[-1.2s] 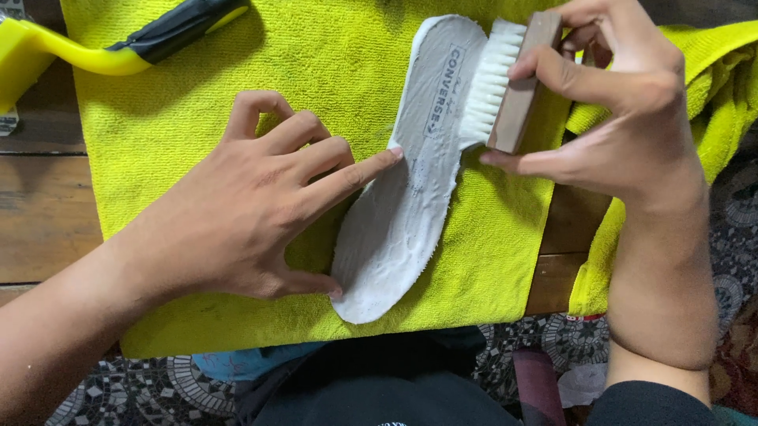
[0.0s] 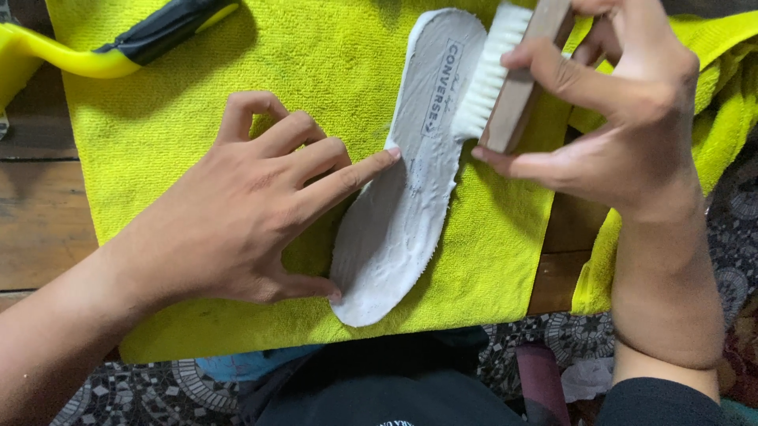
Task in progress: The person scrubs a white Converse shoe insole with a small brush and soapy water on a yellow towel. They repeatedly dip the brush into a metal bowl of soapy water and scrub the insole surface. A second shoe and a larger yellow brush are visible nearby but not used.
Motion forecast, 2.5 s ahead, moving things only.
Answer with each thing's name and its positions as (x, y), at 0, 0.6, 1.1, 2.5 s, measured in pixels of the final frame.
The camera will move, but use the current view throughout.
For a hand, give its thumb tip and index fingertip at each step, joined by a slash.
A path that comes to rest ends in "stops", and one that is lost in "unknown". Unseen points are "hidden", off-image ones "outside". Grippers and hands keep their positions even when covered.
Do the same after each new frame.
small wooden brush with white bristles: (513, 73) (509, 89) (505, 93) (464, 135)
right hand: (457, 132)/(513, 54) (458, 151)/(507, 64) (452, 158)/(505, 70) (429, 211)/(483, 38)

